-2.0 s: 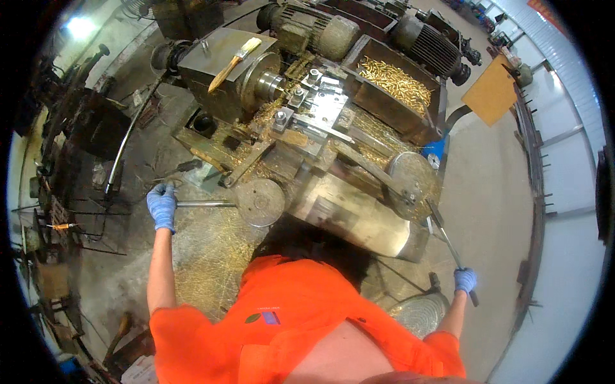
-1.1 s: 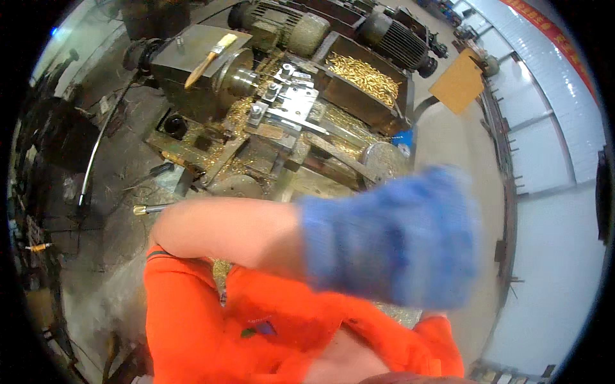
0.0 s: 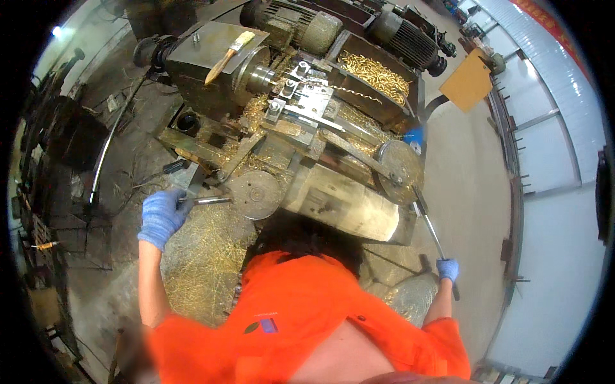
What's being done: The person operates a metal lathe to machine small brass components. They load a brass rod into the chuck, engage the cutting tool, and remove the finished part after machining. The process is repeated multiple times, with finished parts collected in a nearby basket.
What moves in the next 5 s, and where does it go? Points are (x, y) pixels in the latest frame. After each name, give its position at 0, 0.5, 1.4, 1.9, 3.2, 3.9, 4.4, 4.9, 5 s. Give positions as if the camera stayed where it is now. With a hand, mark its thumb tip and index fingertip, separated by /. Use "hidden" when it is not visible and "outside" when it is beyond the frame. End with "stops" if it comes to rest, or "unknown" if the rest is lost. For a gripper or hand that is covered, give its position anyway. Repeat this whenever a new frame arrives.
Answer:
short chrome feed lever with brass tip: (202, 201) (194, 201) (194, 203) (186, 205) (198, 251) (221, 224) (228, 223) stops
steel carriage lever with dark flat handle: (434, 240) (434, 240) (431, 246) (436, 225) (439, 217) (433, 233) stops
steel tool slide with bolted cutters: (306, 101) (306, 101) (307, 101) (299, 103) (281, 119) (281, 115) (291, 111) stops
left hand: (189, 201)/(182, 195) (169, 181)/(163, 176) (167, 178)/(166, 180) (161, 187)/(163, 194) (177, 255)/(182, 266) (219, 229)/(212, 234) (234, 228)/(224, 227) stops
right hand: (439, 260)/(443, 264) (437, 265)/(442, 267) (431, 267)/(438, 270) (449, 242)/(463, 237) (461, 234)/(467, 230) (453, 267)/(457, 269) (451, 270)/(456, 273) (447, 272)/(452, 276) (446, 273)/(452, 276)

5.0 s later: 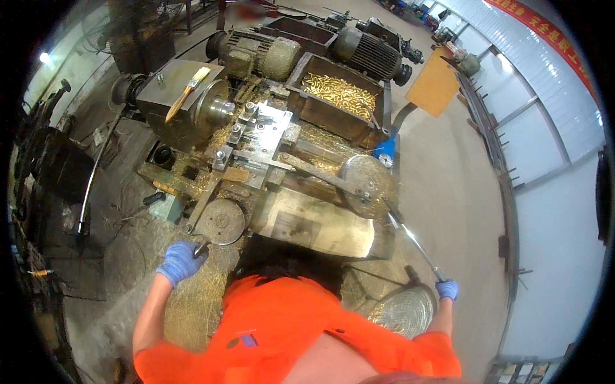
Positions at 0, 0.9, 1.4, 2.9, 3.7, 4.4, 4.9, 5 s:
short chrome feed lever with brass tip: (200, 251) (201, 251) (195, 256) (171, 194) (186, 202) stops
steel carriage lever with dark flat handle: (419, 247) (416, 253) (411, 253) (405, 246) (415, 166) (418, 162) stops
steel tool slide with bolted cutters: (258, 138) (258, 139) (258, 137) (259, 112) (278, 121) stops
left hand: (207, 256)/(197, 256) (205, 256)/(199, 254) (200, 262)/(197, 259) (154, 151)/(156, 159) (167, 158)/(170, 164) (158, 192)/(153, 186) (166, 203)/(162, 201) (161, 206)/(158, 201)
right hand: (438, 283)/(444, 285) (432, 292)/(439, 295) (410, 263)/(419, 258) (401, 252)/(408, 257) (402, 170)/(407, 166) (414, 235)/(420, 229) (404, 243)/(408, 241) (407, 231)/(411, 229)

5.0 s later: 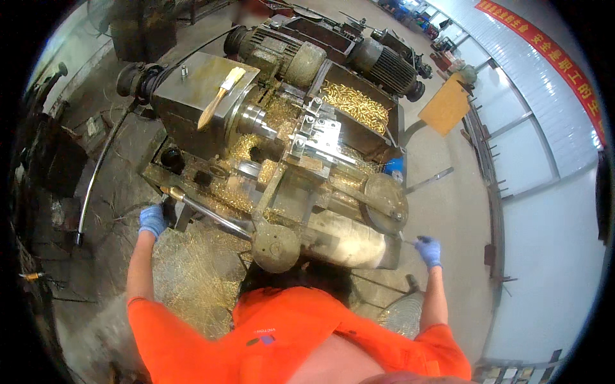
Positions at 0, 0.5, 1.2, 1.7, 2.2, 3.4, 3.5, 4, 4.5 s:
long steel collet lever: (94, 175) (100, 163) (95, 167) (124, 182) (120, 190) stops
wooden-handled paintbrush: (221, 96) (221, 96) (221, 96) (221, 96) (221, 96) (279, 110) (279, 100) (223, 70) (211, 90)
left hand: (165, 217)/(161, 211) (95, 193)/(89, 184) (84, 210)/(78, 208) (132, 231)/(119, 234) (203, 123)/(190, 95) (284, 115)/(277, 115) (279, 110)/(273, 109) (221, 88)/(213, 81) (170, 118)/(167, 101)
right hand: (414, 240)/(416, 237) (358, 151)/(362, 142) (310, 137)/(314, 123) (280, 137)/(291, 130) (350, 200)/(356, 190) (371, 237)/(375, 230) (374, 240)/(377, 234) (386, 251)/(390, 249) (413, 276)/(415, 276)

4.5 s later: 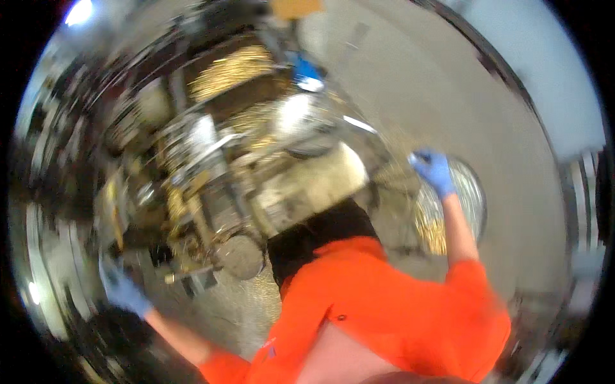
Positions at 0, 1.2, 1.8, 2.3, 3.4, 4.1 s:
long steel collet lever: (148, 305) (148, 305) (148, 305) (148, 305) (145, 307) (121, 315)
small brass part: hidden (424, 205) (252, 212) (223, 228) (163, 187) (160, 190)
left hand: (113, 255)/(106, 247) (166, 250)/(165, 246) (250, 207)/(264, 199) (230, 220)/(239, 224) (181, 329)/(176, 329) (151, 305)/(144, 305)
right hand: (412, 160)/(417, 157) (420, 212)/(423, 203) (271, 231)/(259, 216) (244, 240)/(242, 231) (178, 200)/(175, 182) (178, 195)/(177, 182)

